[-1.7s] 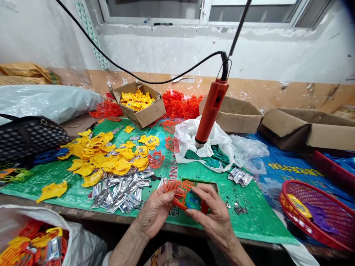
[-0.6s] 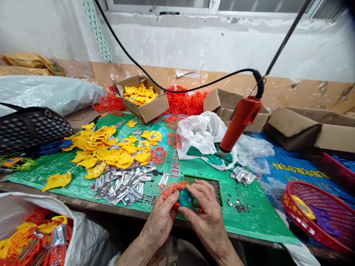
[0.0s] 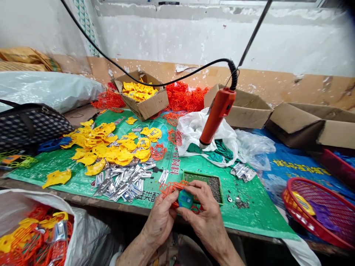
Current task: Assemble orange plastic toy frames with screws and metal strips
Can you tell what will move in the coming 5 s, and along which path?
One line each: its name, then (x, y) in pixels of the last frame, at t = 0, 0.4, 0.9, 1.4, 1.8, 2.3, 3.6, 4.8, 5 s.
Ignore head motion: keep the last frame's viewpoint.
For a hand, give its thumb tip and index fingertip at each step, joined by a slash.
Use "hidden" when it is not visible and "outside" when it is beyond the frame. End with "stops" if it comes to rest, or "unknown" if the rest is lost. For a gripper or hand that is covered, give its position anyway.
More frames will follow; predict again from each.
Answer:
orange plastic lattice toy frame: (179, 193) (177, 195) (175, 196) (176, 197) (170, 198) (166, 201) (167, 199) (169, 202) (169, 202)
teal plastic toy piece: (185, 199) (183, 200) (182, 202) (184, 202) (178, 203) (173, 205) (173, 203) (175, 206) (174, 207)
left hand: (181, 189)/(184, 189) (178, 191)/(181, 190) (178, 192)/(182, 190) (178, 193)/(183, 192) (179, 203)/(181, 192) (174, 206)/(176, 196) (174, 204)/(176, 195) (176, 212)/(178, 198) (176, 211)/(178, 198)
right hand: (182, 205)/(183, 189) (179, 207)/(179, 189) (180, 208)/(181, 190) (180, 210)/(182, 191) (177, 207)/(176, 193) (173, 212)/(175, 195) (176, 215)/(178, 200) (177, 213)/(178, 204) (176, 213)/(177, 205)

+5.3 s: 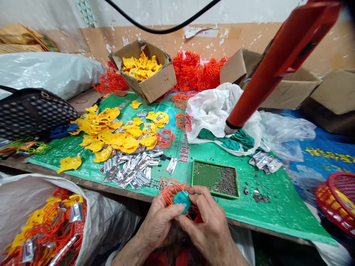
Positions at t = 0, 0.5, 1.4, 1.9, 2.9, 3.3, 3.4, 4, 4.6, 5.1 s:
orange plastic lattice toy frame: (177, 197) (182, 205) (183, 218) (187, 217) (187, 210) (186, 207) stops
teal plastic toy piece: (182, 202) (185, 205) (185, 212) (188, 211) (189, 206) (188, 203) (189, 203) (188, 204) stops
orange-red electric screwdriver: (277, 65) (277, 65) (248, 86) (239, 132) (232, 138) (264, 130) (290, 136) (286, 176) (284, 182) (310, 181)
left hand: (186, 206)/(188, 191) (188, 208)/(191, 199) (187, 218)/(192, 208) (191, 215)/(194, 204) (192, 208)/(195, 200) (193, 205)/(194, 196) (194, 206)/(195, 195) (195, 209)/(195, 198) (196, 212)/(196, 201) (196, 212)/(198, 201)
right hand: (182, 207)/(185, 204) (224, 193)/(228, 183) (221, 97)/(231, 80) (206, 145)/(211, 139) (200, 149)/(206, 143) (216, 146)/(222, 140) (227, 156)/(236, 131) (218, 193)/(236, 146) (207, 198)/(218, 157) (220, 199)/(234, 147)

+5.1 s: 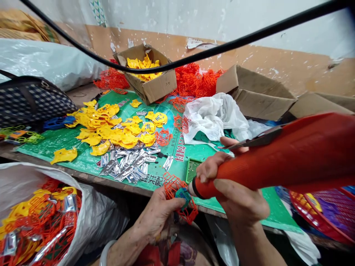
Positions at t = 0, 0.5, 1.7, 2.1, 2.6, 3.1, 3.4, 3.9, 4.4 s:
teal plastic toy piece: (183, 197) (180, 195) (177, 193) (176, 192) (177, 192) stops
orange-red electric screwdriver: (275, 161) (238, 140) (225, 141) (263, 140) (273, 162) (271, 161) (272, 166) (262, 141) (233, 138)
left hand: (191, 202)/(193, 192) (186, 198)/(185, 193) (181, 194)/(180, 187) (179, 195)/(179, 184) (182, 194)/(181, 185) (182, 194)/(181, 184) (184, 194)/(182, 188) stops
right hand: (213, 179)/(226, 141) (203, 150)/(208, 153) (196, 151)/(200, 151) (219, 151)/(226, 141) (225, 177)/(240, 149) (217, 176)/(231, 145) (212, 180)/(224, 150) (217, 153)/(227, 143) (203, 147)/(208, 149)

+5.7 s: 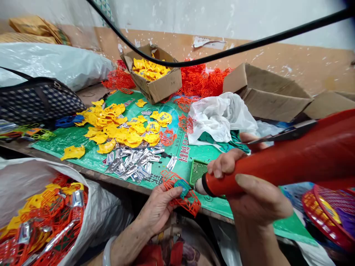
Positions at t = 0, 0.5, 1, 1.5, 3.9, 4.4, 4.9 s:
orange-red electric screwdriver: (286, 161) (278, 168) (280, 175) (288, 170) hidden hidden hidden
right hand: (238, 174)/(250, 146) (223, 187)/(235, 149) (217, 191)/(229, 155) (223, 188)/(238, 148) unknown

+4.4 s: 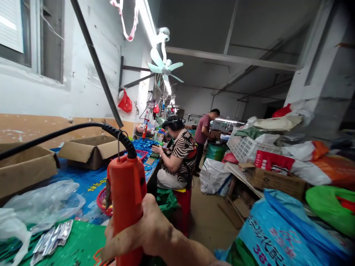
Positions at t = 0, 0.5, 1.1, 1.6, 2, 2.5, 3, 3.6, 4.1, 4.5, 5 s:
orange-red electric screwdriver: (127, 211) (128, 203) (54, 216) (39, 210) (0, 189) stops
shiny metal strip: hidden hidden hidden hidden hidden (72, 238) (73, 228) outside hidden hidden hidden
right hand: outside/(113, 237) (98, 241)/(111, 229) outside/(8, 259) outside/(3, 237) (51, 223)/(53, 215) (64, 245)/(68, 235) (70, 234)/(74, 231) outside unknown

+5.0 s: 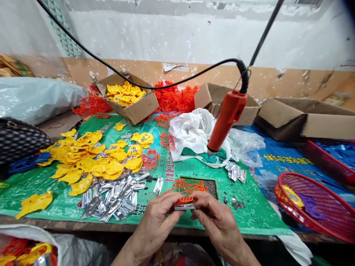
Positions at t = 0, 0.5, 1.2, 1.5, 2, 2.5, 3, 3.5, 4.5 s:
orange plastic lattice toy frame: (186, 194) (185, 195) (187, 198) (187, 199) (188, 199) (188, 201) (188, 202) (192, 201) (191, 199)
left hand: (185, 207)/(191, 200) (183, 213)/(190, 208) (181, 218)/(189, 214) (181, 218)/(190, 215) (180, 217)/(191, 214) (180, 219)/(190, 217) (180, 220)/(191, 217) (182, 216)/(189, 209) (180, 213)/(189, 210)
right hand: (194, 211)/(192, 215) (199, 214)/(192, 213) (203, 219)/(198, 217) (202, 218)/(196, 218) (202, 218)/(195, 218) (201, 220)/(196, 222) (204, 221)/(198, 218) (205, 217)/(197, 212) (202, 215)/(196, 211)

